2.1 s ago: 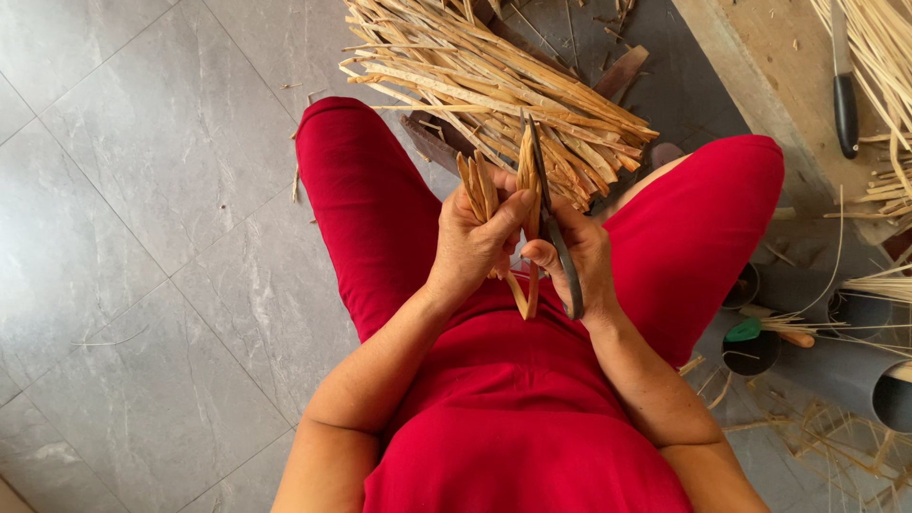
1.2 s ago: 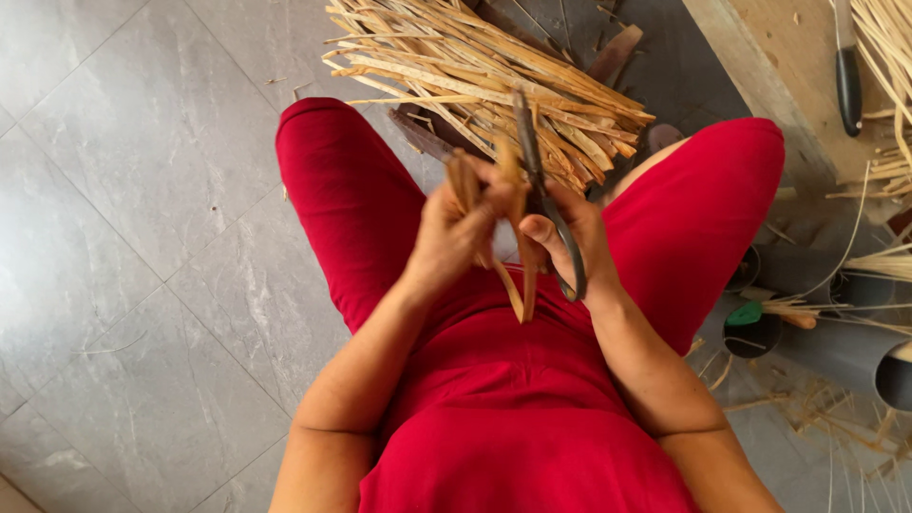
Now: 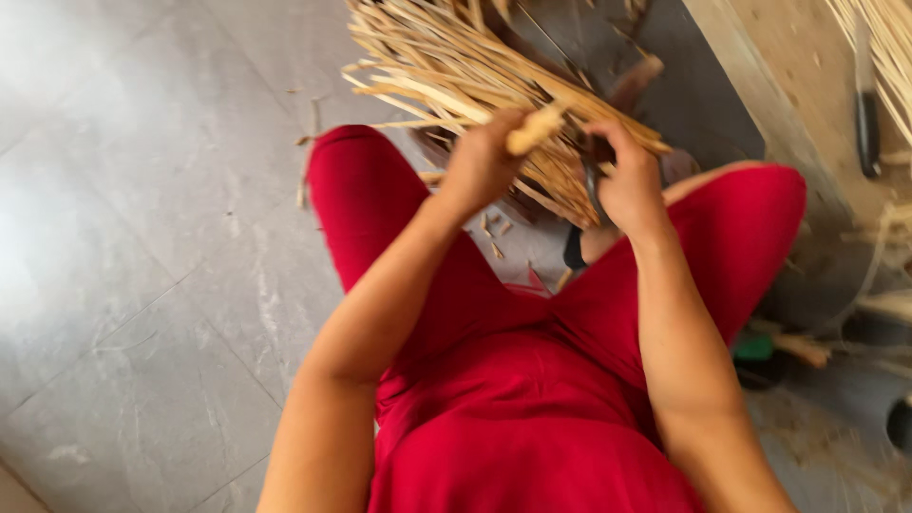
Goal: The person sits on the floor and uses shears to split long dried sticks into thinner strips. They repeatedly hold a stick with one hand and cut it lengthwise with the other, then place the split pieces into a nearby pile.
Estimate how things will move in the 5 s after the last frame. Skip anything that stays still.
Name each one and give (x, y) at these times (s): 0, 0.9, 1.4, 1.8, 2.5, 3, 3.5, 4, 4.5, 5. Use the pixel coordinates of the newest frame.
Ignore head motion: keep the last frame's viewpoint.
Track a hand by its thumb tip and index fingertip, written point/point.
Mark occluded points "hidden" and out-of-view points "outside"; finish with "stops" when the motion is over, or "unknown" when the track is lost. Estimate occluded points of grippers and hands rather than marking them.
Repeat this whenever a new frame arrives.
dark metal shears: (584, 154) (646, 111) (710, 99) (621, 127) (559, 153) (542, 157) (552, 162) (555, 144) (568, 149) (549, 171)
bundle of trimmed dried strips: (502, 148) (518, 174) (525, 200) (516, 190) (489, 163) (489, 167) (496, 169) stops
dried plant strip: (591, 111) (605, 109) (617, 148) (562, 181) (521, 139) (523, 143) (531, 151) stops
left hand: (530, 148)/(532, 115) (561, 163)/(547, 150) (563, 208)/(562, 186) (567, 176)/(557, 180) (517, 119)/(515, 123) (516, 126)/(516, 128) (527, 131)/(527, 136) (527, 134)/(538, 127) (524, 136)/(529, 135) (525, 130)/(529, 138)
right hand: (579, 167)/(589, 130) (592, 124)/(621, 101) (643, 114)/(680, 94) (570, 152)/(600, 126) (526, 192)/(557, 132) (515, 196)/(539, 139) (522, 187)/(539, 142) (536, 181)/(533, 148) (548, 177)/(543, 148) (523, 190)/(535, 147)

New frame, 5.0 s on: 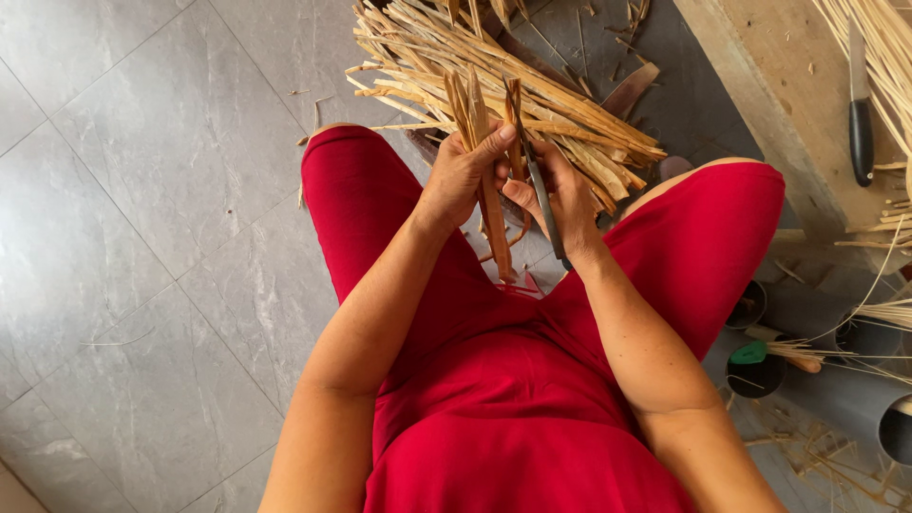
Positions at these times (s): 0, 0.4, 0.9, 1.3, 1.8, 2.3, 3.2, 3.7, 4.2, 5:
dark metal shears: (533, 168) (531, 160) (547, 153) (664, 114) (579, 113) (593, 99) (637, 107) (602, 104) (551, 137) (541, 151)
bundle of trimmed dried strips: (482, 171) (485, 171) (486, 174) (431, 145) (448, 142) (465, 148) (505, 172) (501, 174) (484, 155) (482, 158)
dried plant strip: hidden hidden hidden hidden hidden (542, 108) (587, 118) (547, 158) (519, 139) (517, 144)
left hand: (509, 128)/(514, 136) (511, 128)/(514, 140) (513, 136)/(517, 155) (433, 92)/(443, 107) (469, 102)/(472, 110) (503, 125)/(500, 113) (552, 157)/(552, 158) (543, 155)/(547, 151) (512, 117)/(510, 129) (511, 123)/(512, 134)
right hand: (506, 186)/(520, 146) (507, 185)/(515, 164) (524, 171)/(528, 158) (640, 118)/(658, 94) (579, 133)/(592, 98) (600, 124)/(611, 98) (585, 125)/(624, 104) (559, 137)/(581, 117) (517, 165)/(541, 125) (511, 167)/(528, 149)

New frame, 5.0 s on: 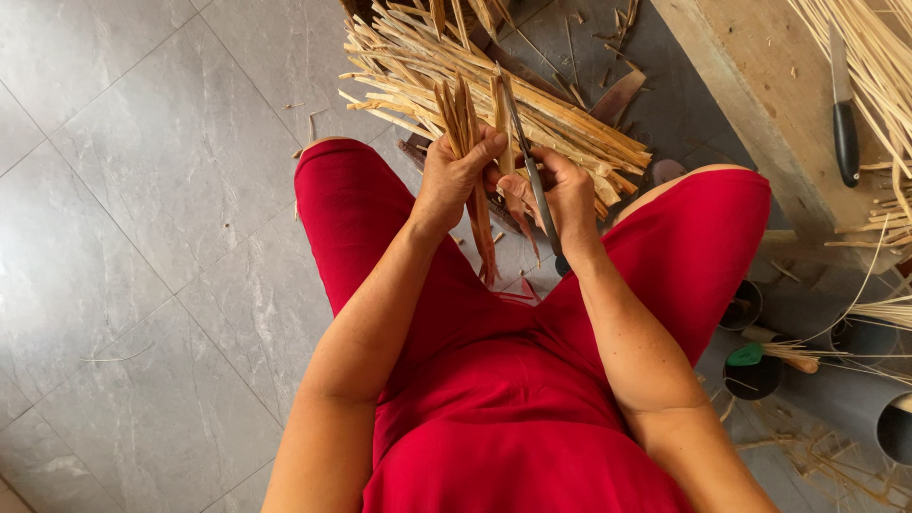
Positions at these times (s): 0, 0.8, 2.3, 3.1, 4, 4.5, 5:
dark metal shears: (530, 162) (531, 151) (531, 158) (559, 116) (621, 139) (626, 126) (593, 128)
bundle of trimmed dried strips: (472, 171) (475, 179) (472, 178) (439, 150) (475, 169) (488, 193) (495, 191)
dried plant strip: hidden hidden hidden hidden (545, 112) (563, 155) (530, 179)
left hand: (499, 136)/(501, 146) (498, 143)/(516, 129) (508, 151)/(507, 153) (457, 110)/(459, 111) (515, 150)/(513, 138) (532, 184)/(528, 187) (530, 176)/(528, 178)
right hand: (500, 180)/(518, 161) (514, 187)/(506, 163) (509, 175)/(510, 176) (565, 148)/(572, 117) (597, 133)/(628, 120) (576, 136)/(606, 120) (553, 146)/(569, 132)

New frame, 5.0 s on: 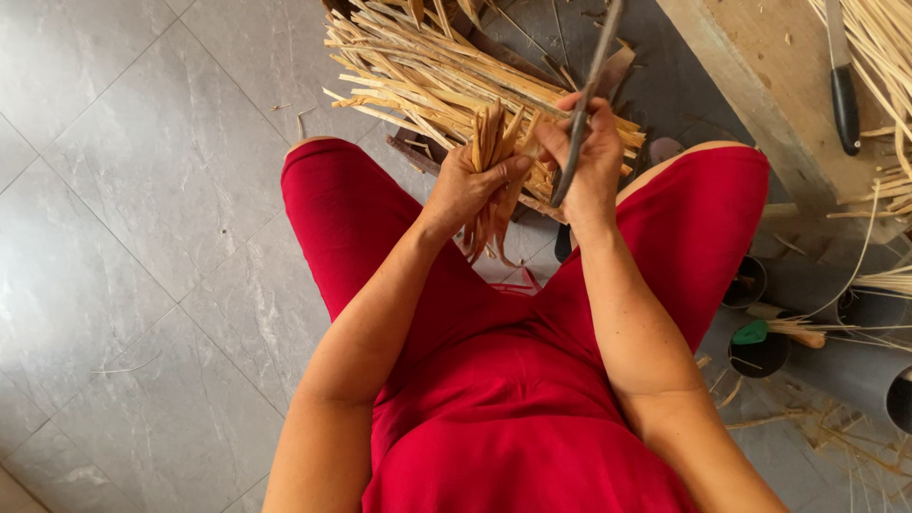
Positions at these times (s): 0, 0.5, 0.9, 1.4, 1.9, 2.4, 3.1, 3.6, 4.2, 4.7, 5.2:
dark metal shears: (583, 107) (506, 153) (501, 157) (511, 154) (529, 142) (521, 134) (506, 157) (507, 152) (606, 107) (560, 118) (569, 111)
bundle of trimmed dried strips: (487, 178) (456, 166) (457, 165) (463, 167) (465, 168) (463, 171) (459, 168) (463, 171) (420, 151) (409, 151) (416, 154)
dried plant strip: (522, 164) (485, 149) (486, 155) (496, 167) (497, 168) (493, 168) (493, 166) (499, 169) (453, 144) hidden hidden
left hand: (522, 160)/(520, 162) (477, 121)/(478, 119) (474, 121)/(478, 121) (487, 130)/(489, 132) (490, 133)/(492, 136) (481, 135)/(501, 128) (480, 129)/(477, 140) (488, 135)/(485, 143) (418, 109)/(439, 110) (421, 111)/(422, 109) (441, 122)/(442, 123)
right hand: (543, 128)/(558, 112) (479, 185)/(501, 141) (472, 182)/(491, 147) (481, 176)/(503, 149) (502, 157)/(511, 151) (503, 172)/(494, 149) (485, 178)/(492, 159) (488, 177)/(497, 164) (571, 122)/(588, 104) (559, 146)/(574, 114) (569, 125)/(579, 104)

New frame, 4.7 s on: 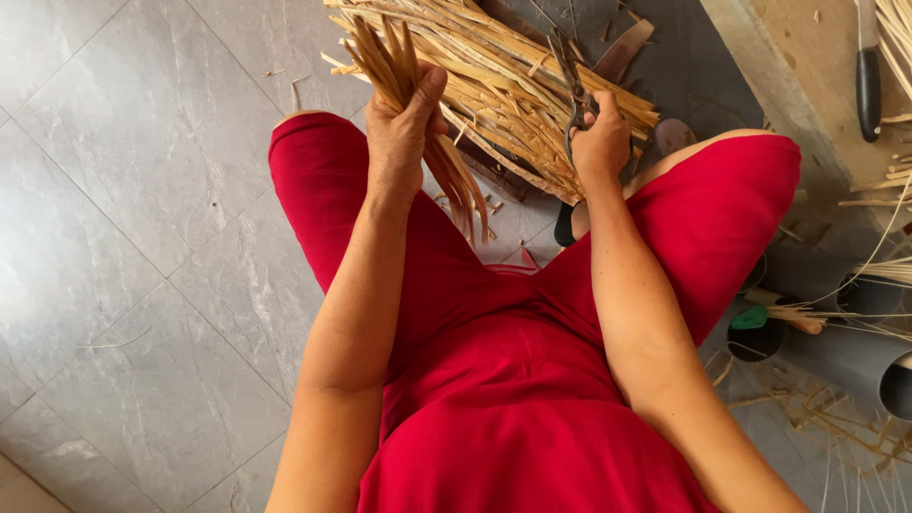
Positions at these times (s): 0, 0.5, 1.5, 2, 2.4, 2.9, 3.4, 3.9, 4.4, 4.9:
dark metal shears: (576, 91) (587, 83) (706, 35) outside outside (615, 78) (593, 89) (606, 91) (648, 31) (617, 102)
bundle of trimmed dried strips: (422, 120) (429, 124) (523, 138) (530, 120) (542, 125) (507, 87) (513, 93) (525, 104) (525, 93) (513, 96)
dried plant strip: hidden hidden (614, 120) (631, 8) (636, 66) (556, 30) (564, 44) (582, 53) (600, 67) (571, 54)
left hand: (437, 76)/(437, 75) (458, 89)/(457, 91) (573, 137)/(559, 110) (582, 119)/(575, 91) (602, 122)/(594, 96) (551, 33)/(549, 46) (560, 39)/(551, 54) (574, 65)/(564, 85) (560, 48)/(602, 33) (557, 51)/(555, 50)
right hand: (572, 122)/(590, 88) (586, 99)/(598, 76) (667, 78)/(667, 50) (672, 53)/outside (629, 39)/outside (567, 160)/(613, 41) (562, 154)/(581, 63) (575, 134)/(589, 63) (616, 116)/(584, 58) (585, 150)/(591, 63)

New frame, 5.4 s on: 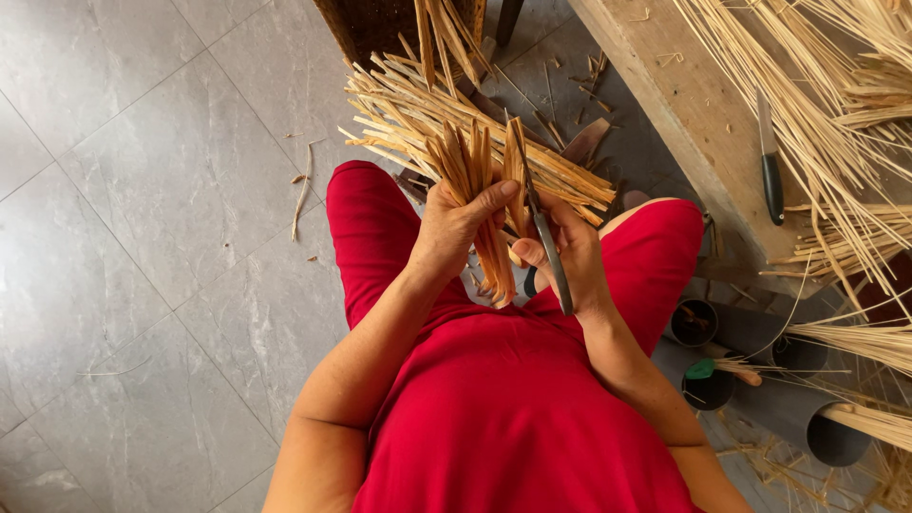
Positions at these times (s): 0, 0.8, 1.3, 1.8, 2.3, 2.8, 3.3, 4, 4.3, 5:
dark metal shears: (537, 211) (533, 216) (539, 213) (603, 171) (557, 189) (582, 164) (611, 159) (609, 141) (591, 155) (586, 139)
bundle of trimmed dried strips: (479, 208) (478, 209) (479, 217) (336, 177) (305, 184) (506, 222) (504, 210) (492, 221) (473, 203) (490, 214)
dried plant strip: (514, 185) (512, 188) (517, 204) hidden hidden hidden hidden hidden hidden hidden
dried plant strip: hidden hidden hidden hidden hidden (586, 236) (553, 186) (546, 194) (509, 167) (533, 188)
left hand: (509, 186)/(510, 184) (505, 185)/(506, 179) (510, 197)/(511, 193) (326, 147)/(347, 150) (319, 149)/(312, 150) (535, 226)/(544, 199) (536, 206)/(511, 200) (531, 209)/(531, 204) (503, 182)/(504, 176) (523, 200)/(524, 191)
right hand: (518, 246)/(522, 198) (518, 252)/(515, 205) (524, 243)/(520, 212) (574, 183)/(588, 166) (552, 205)/(566, 184) (570, 198)/(566, 179) (543, 203)/(584, 162) (562, 172)/(582, 138) (551, 195)/(565, 156) (542, 163)/(568, 131)

